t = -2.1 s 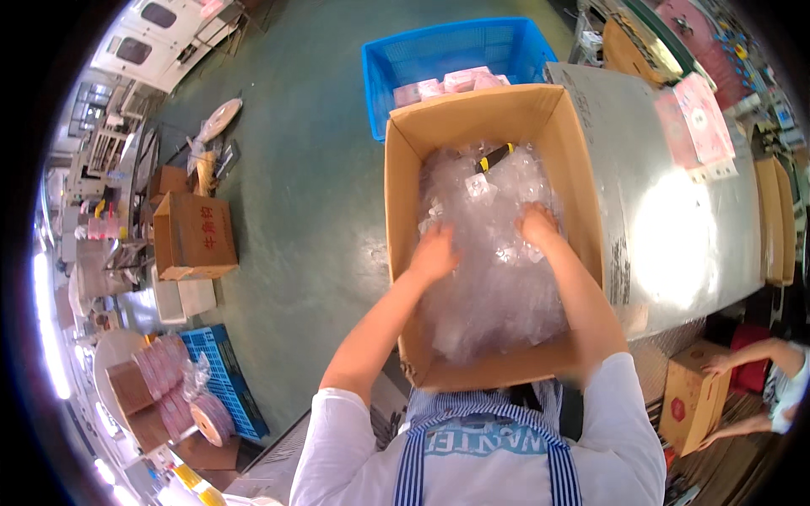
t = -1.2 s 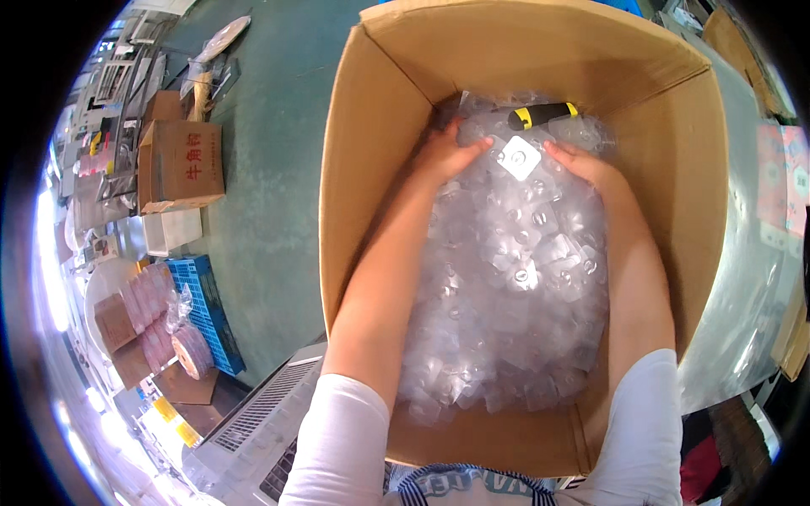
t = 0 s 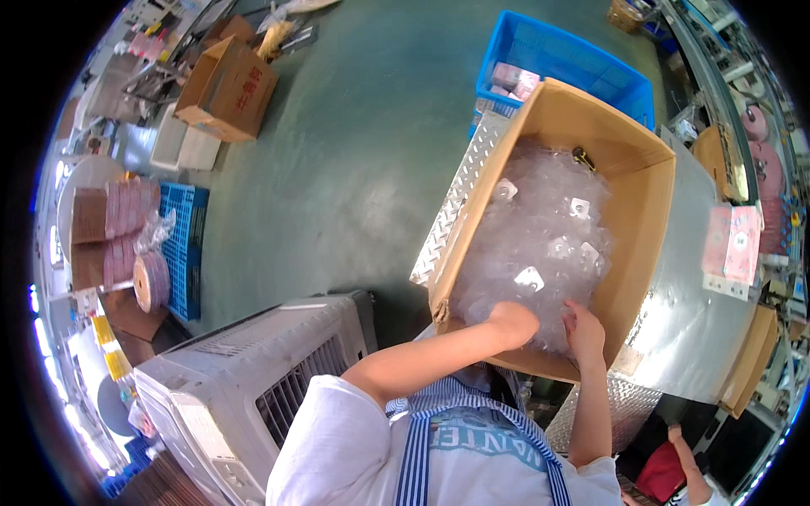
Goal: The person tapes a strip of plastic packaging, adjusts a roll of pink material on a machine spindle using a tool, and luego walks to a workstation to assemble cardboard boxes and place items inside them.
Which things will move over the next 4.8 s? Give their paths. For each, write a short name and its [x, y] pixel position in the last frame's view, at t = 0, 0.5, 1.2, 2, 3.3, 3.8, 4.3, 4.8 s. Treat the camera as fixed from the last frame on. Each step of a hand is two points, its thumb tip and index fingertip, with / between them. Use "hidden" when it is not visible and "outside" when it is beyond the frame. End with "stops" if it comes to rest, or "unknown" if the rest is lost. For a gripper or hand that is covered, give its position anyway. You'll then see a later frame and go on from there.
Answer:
cardboard box of clear plastic pieces: [552, 234] [551, 236] [561, 235] [554, 225] [540, 186] [531, 201] [529, 201] [554, 237]
phone in pink and purple case: hidden [460, 217] [473, 232] [447, 255] [477, 255] [185, 469] [211, 485] outside
left hand: [522, 333]/[527, 326] [434, 224]/[431, 221] [469, 247]/[451, 247] [454, 289]/[454, 279] [491, 276]/[485, 264] [212, 463]/[206, 451] [219, 493]/[217, 487] outside
right hand: [563, 324]/[568, 302] [566, 335]/[568, 324] [559, 371]/[558, 370] [522, 164]/[523, 148] [542, 215]/[540, 205] [540, 272]/[541, 259] [539, 284]/[546, 275] [555, 376]/[558, 369]

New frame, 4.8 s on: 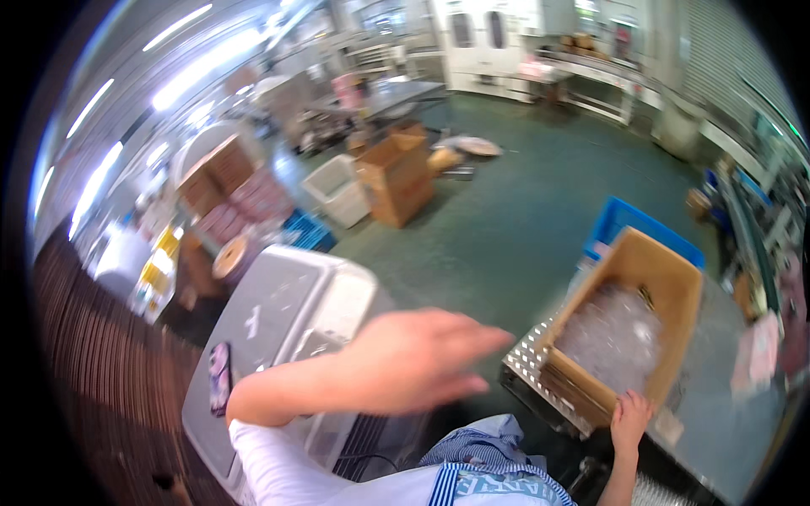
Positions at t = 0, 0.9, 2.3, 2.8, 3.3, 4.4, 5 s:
right hand: [620, 408]/[623, 401] outside outside outside outside unknown

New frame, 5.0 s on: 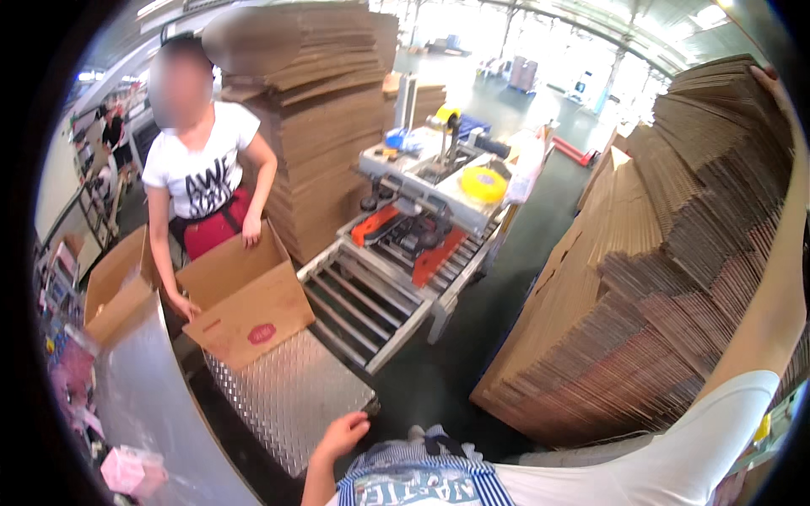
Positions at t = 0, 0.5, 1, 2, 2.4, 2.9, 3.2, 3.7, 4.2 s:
cardboard carton with red logo: hidden hidden hidden [285, 398] [250, 391] [243, 383] [267, 393] [259, 372] [262, 393]
left hand: [367, 427]/[365, 420] [407, 427]/[406, 418] [394, 424]/[393, 417] [261, 403]/[248, 404] [239, 375]/[234, 381] [213, 397]/[206, 397] [276, 406]/[276, 400] [282, 419]/[275, 406] [215, 420]/[195, 422]

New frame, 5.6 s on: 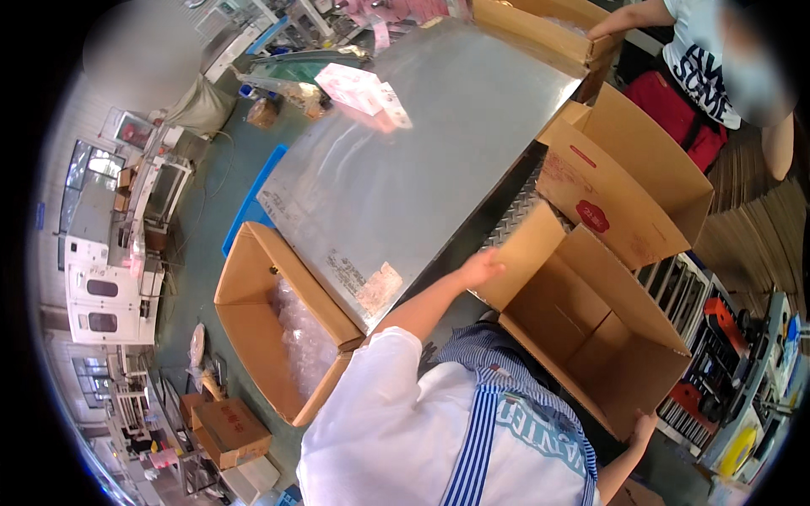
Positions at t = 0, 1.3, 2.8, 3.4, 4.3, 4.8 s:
cardboard carton with red logo: [589, 323] [697, 350] stops
yellow and black utility knife: hidden [794, 352] [773, 411] [767, 422] [773, 414] [749, 428]
left hand: [503, 274]/[503, 256] [690, 389]/[694, 370] [755, 409]/[754, 405] [748, 428]/[746, 426] unknown
right hand: [641, 406]/[645, 397] [738, 426]/[740, 424] [758, 417]/[761, 403] [755, 424]/[756, 417] [768, 421]/[768, 412] [739, 441]/[746, 438]

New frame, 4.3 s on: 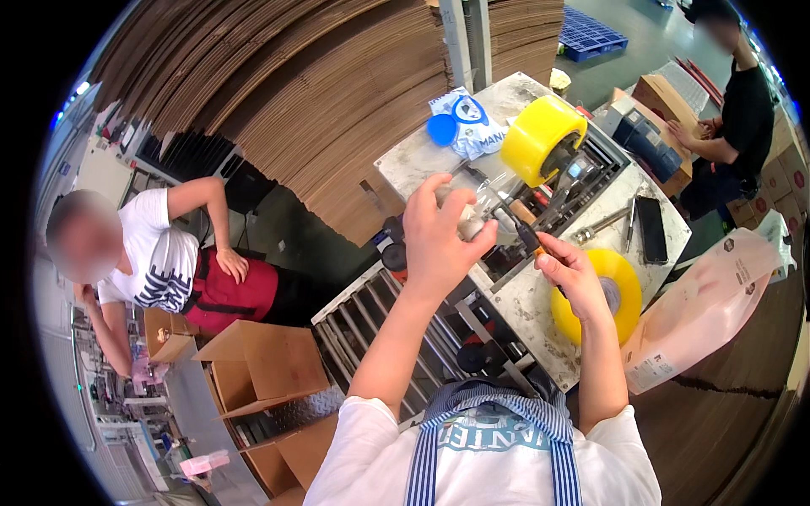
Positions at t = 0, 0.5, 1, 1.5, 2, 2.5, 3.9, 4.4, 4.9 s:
yellow and black utility knife: [532, 240] [535, 305] stops
small yellow tape roll: [544, 140] [544, 140] [544, 140] [541, 136] [537, 144] [526, 149] [522, 116] [442, 103] [400, 159]
metal arm with white roller: [478, 223] [462, 219] [469, 213] [470, 213] [476, 207] [479, 206] [451, 243] [451, 243] [462, 222]
left hand: [486, 225]/[470, 201] [485, 226]/[467, 205] [492, 222]/[471, 203] [495, 222]/[475, 204] [499, 221]/[479, 200] [506, 215]/[483, 195] [520, 166]/[510, 121] [468, 113]/[439, 106] [403, 174]/[407, 156]
right hand: [539, 259]/[535, 238] [547, 333]/[559, 304] [544, 235]/[541, 204] [535, 149]/[552, 165] [566, 148]/[561, 149] [551, 227]/[555, 201] [568, 91]/[527, 90] [532, 235]/[533, 214] [474, 252]/[480, 218]

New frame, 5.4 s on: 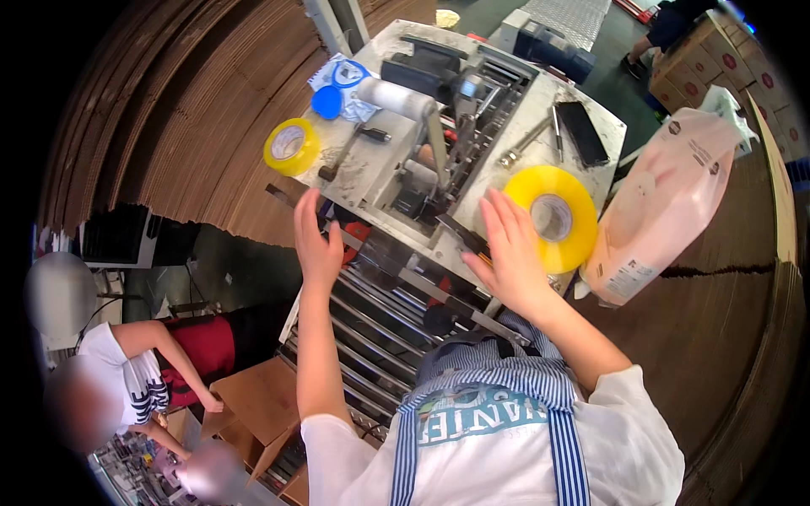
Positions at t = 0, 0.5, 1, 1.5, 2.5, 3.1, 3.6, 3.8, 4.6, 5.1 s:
large yellow tape roll: [548, 219] [552, 216] [534, 285] [465, 311] [324, 267] [321, 70] [392, 67] [398, 72] [409, 73] [421, 75]
metal arm with white roller: [400, 100] [400, 100] [400, 100] [400, 100] [400, 100] [352, 216] [353, 191] [355, 194] [419, 174] [419, 174]
left hand: [329, 219]/[314, 188] [425, 293]/[420, 264] [538, 366]/[519, 290] [486, 375]/[458, 306] [377, 349]/[320, 274] [272, 122]/[290, 83] [309, 106]/[354, 76] [322, 108]/[361, 80] [406, 113]/[347, 79] [418, 115]/[368, 79]
right hand: [472, 252]/[491, 194] [555, 230]/[569, 193] [589, 263]/[559, 222] [514, 367]/[526, 288] [476, 172]/[483, 131] [402, 248]/[393, 215] [410, 238]/[399, 199] [414, 233]/[401, 194] [484, 47]/[439, 58] [495, 49]/[446, 55]

